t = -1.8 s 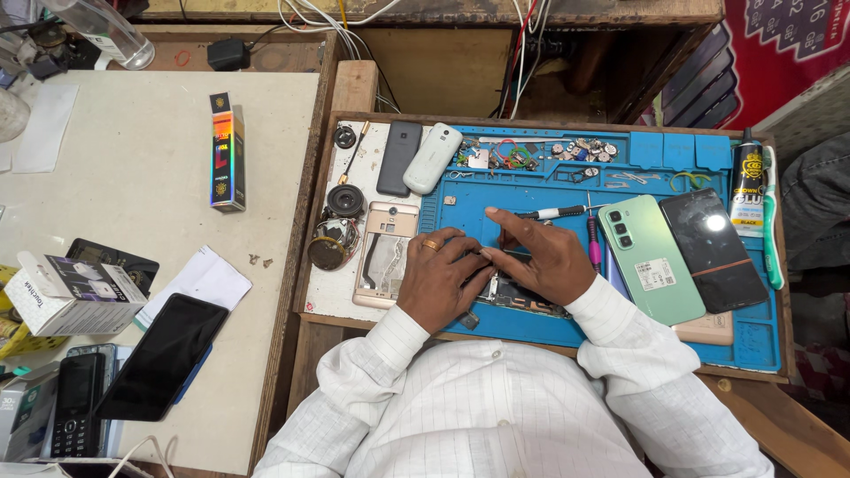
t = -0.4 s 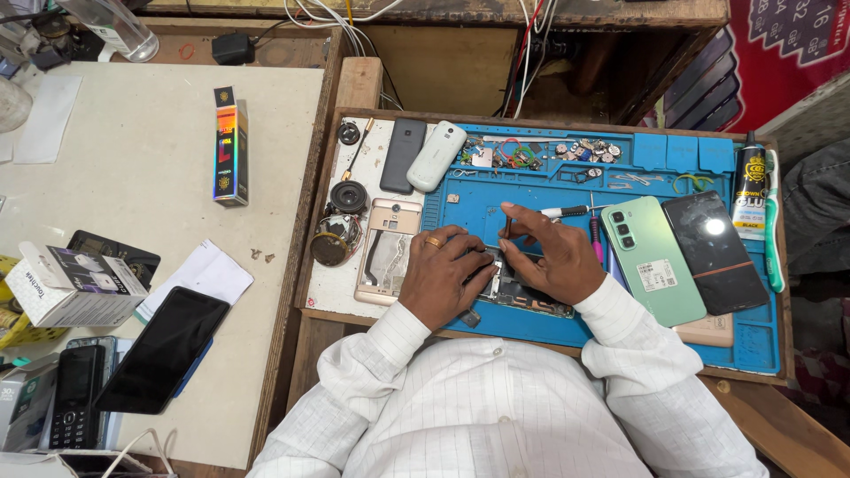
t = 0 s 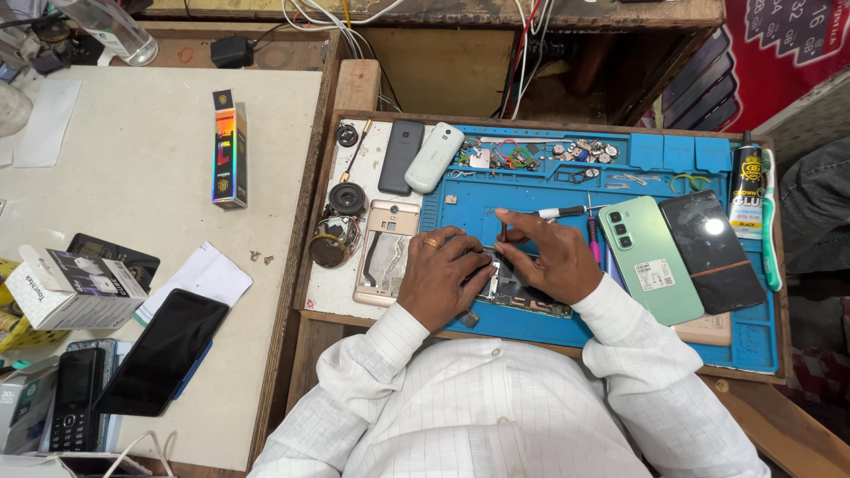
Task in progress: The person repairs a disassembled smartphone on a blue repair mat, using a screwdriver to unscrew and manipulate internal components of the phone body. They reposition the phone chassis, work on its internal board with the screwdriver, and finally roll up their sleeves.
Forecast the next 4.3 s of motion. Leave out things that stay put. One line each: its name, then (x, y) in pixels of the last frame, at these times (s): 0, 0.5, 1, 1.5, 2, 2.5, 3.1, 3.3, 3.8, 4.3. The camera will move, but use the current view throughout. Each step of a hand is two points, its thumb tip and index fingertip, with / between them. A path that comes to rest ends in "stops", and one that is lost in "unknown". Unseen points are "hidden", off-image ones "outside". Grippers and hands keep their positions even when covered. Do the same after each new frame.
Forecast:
copper-colored precision screwdriver: (503, 234) (503, 236) (501, 239) (496, 240) (501, 237) (498, 241) (504, 235) (500, 241) (501, 237) (549, 194)
right hand: (500, 251)/(502, 209) (503, 257)/(501, 213) (496, 259)/(499, 217) (501, 259)/(492, 219) (495, 254)/(500, 215) (502, 254)/(497, 214) (499, 255)/(501, 211) (499, 256)/(495, 219) (490, 247)/(499, 214) (531, 209)/(567, 169)

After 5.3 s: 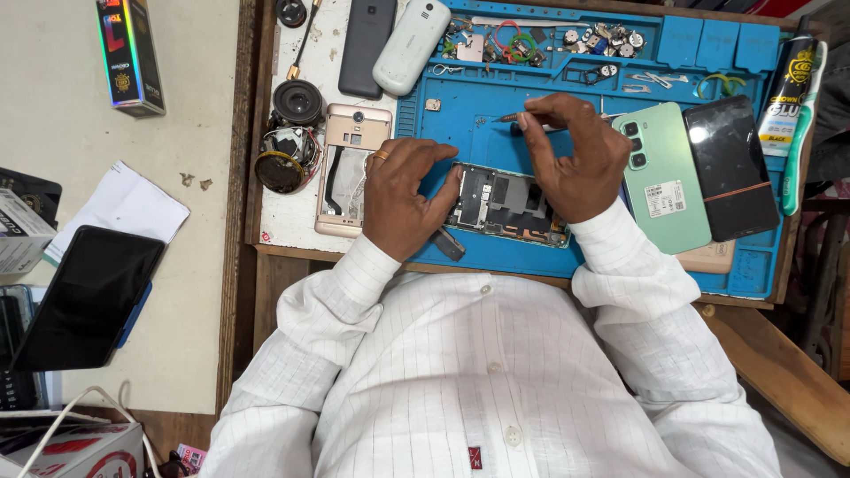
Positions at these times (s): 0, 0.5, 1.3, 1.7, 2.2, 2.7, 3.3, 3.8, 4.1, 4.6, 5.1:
copper-colored precision screwdriver: (521, 117) (515, 118) (514, 133) (513, 134) (511, 139) (516, 140) (516, 139) (526, 132) (514, 140) (516, 134) (507, 136)
left hand: (456, 173)/(450, 155) (456, 174)/(450, 159) (472, 185)/(462, 160) (472, 182)/(462, 173) (468, 181)/(460, 173) (468, 180)/(463, 170) (468, 183)/(459, 169) (463, 181)/(459, 173) (452, 169)/(453, 166) (462, 179)/(458, 171) (463, 189)/(459, 179)
right hand: (524, 116)/(540, 103) (513, 116)/(521, 98) (531, 114)/(538, 86) (524, 121)/(530, 91) (506, 144)/(519, 100) (515, 144)/(530, 97) (511, 143)/(528, 95) (524, 134)/(546, 93) (518, 134)/(535, 108) (510, 142)/(507, 118) (503, 153)/(538, 74)

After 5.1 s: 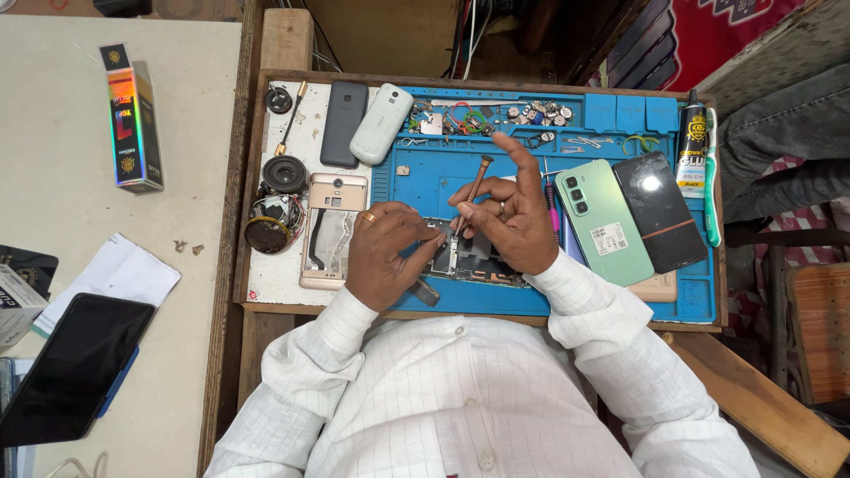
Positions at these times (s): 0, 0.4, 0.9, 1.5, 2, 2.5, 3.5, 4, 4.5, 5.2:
copper-colored precision screwdriver: (471, 194) (473, 196) (476, 197) (468, 199) (472, 196) (478, 189) (478, 188) (477, 190) (475, 186) (450, 190)
left hand: (438, 242)/(433, 234) (443, 241)/(438, 235) (446, 241)/(443, 234) (442, 236)/(437, 228) (442, 235)/(436, 226) (443, 235)/(434, 223) (444, 234)/(436, 223) (442, 235)/(434, 227) (436, 238)/(423, 228) (434, 264)/(435, 242)
right hand: (470, 208)/(493, 142) (468, 210)/(487, 154) (472, 207)/(496, 155) (458, 225)/(488, 165) (456, 222)/(494, 159) (462, 216)/(506, 150) (463, 213)/(505, 154) (460, 216)/(498, 156) (462, 207)/(499, 154) (444, 206)/(461, 157)

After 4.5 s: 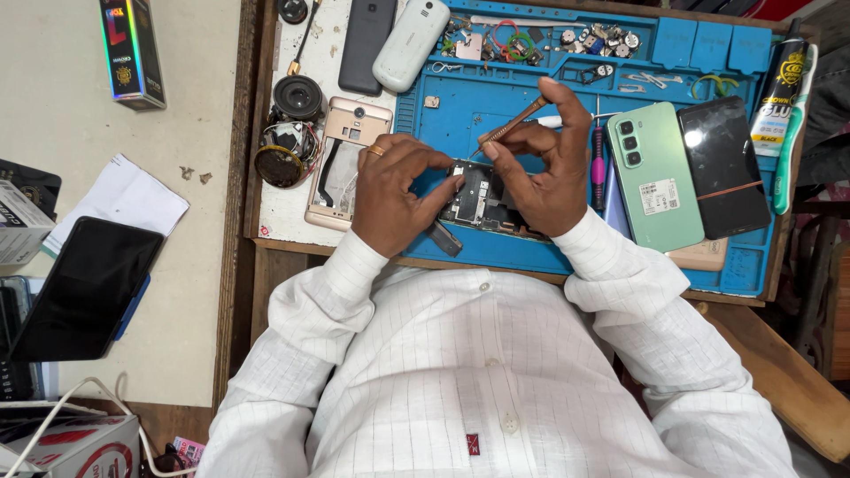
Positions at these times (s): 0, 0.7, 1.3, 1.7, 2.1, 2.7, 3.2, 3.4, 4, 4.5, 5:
copper-colored precision screwdriver: (510, 126) (481, 128) (475, 132) (466, 132) (459, 135) (456, 143) (451, 154) (451, 148) (449, 152) (450, 149) (444, 154)
left hand: (460, 182)/(447, 171) (455, 210)/(458, 186) (455, 211)/(458, 186) (454, 209)/(457, 185) (448, 207)/(455, 186) (449, 195)/(450, 178) stops
right hand: (492, 149)/(542, 89) (472, 146)/(498, 90) (465, 151)/(486, 96) (459, 155)/(467, 96) (450, 153)/(457, 95) (447, 156)/(451, 106) (450, 162)/(443, 123) (446, 155)/(442, 117) (449, 163)/(442, 123) (438, 160)/(439, 119) (444, 163)/(434, 126)

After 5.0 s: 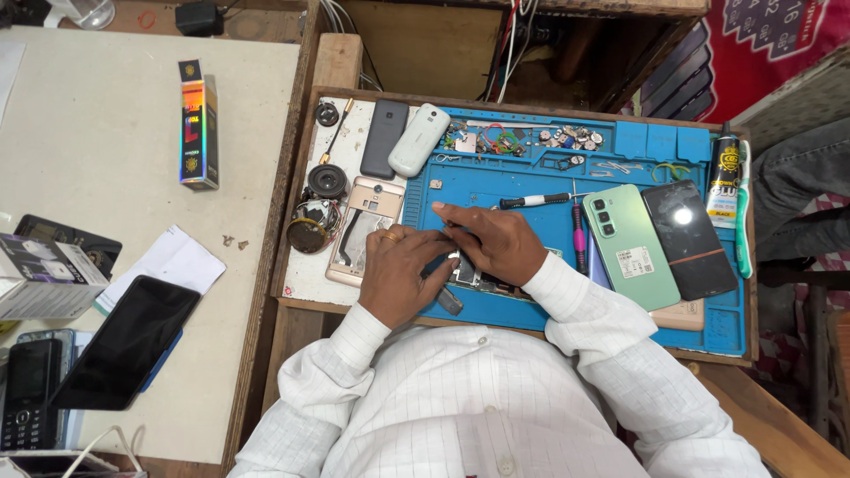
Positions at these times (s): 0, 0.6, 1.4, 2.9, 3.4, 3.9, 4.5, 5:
copper-colored precision screwdriver: (448, 227) (447, 230) (442, 225) (446, 227) (446, 228) (448, 224) (459, 213) (462, 213)
right hand: (448, 235)/(439, 204) (447, 236)/(444, 207) (442, 236)/(433, 203) (446, 239)/(438, 203) (439, 239)/(438, 204) (438, 230)/(436, 201) (448, 226)/(455, 182) (451, 224)/(456, 187)

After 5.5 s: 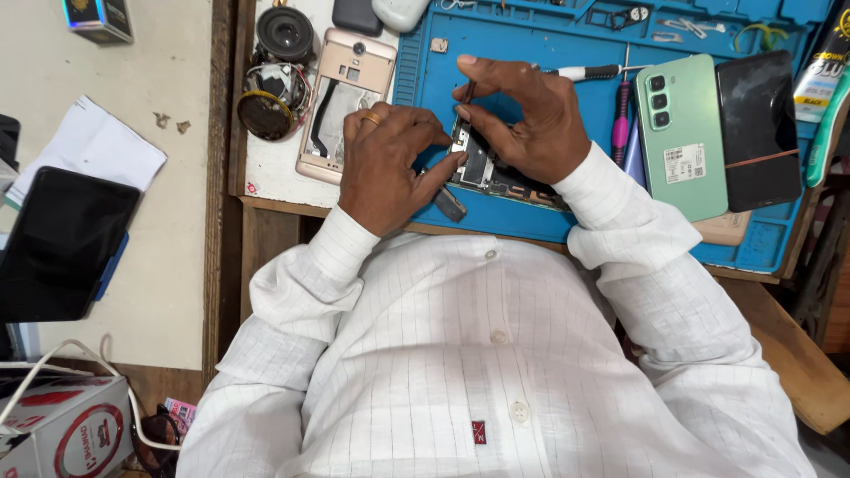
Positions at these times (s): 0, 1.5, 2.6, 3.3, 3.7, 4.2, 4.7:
copper-colored precision screwdriver: (466, 97) (498, 69) (532, 49) (513, 69) (512, 71) (514, 78) (521, 102)
right hand: (459, 112)/(464, 58) (480, 94)/(504, 34) (517, 68)/(551, 12) (493, 94)/(514, 31) (492, 99)/(512, 34) (494, 104)/(510, 39) (508, 120)/(530, 64)

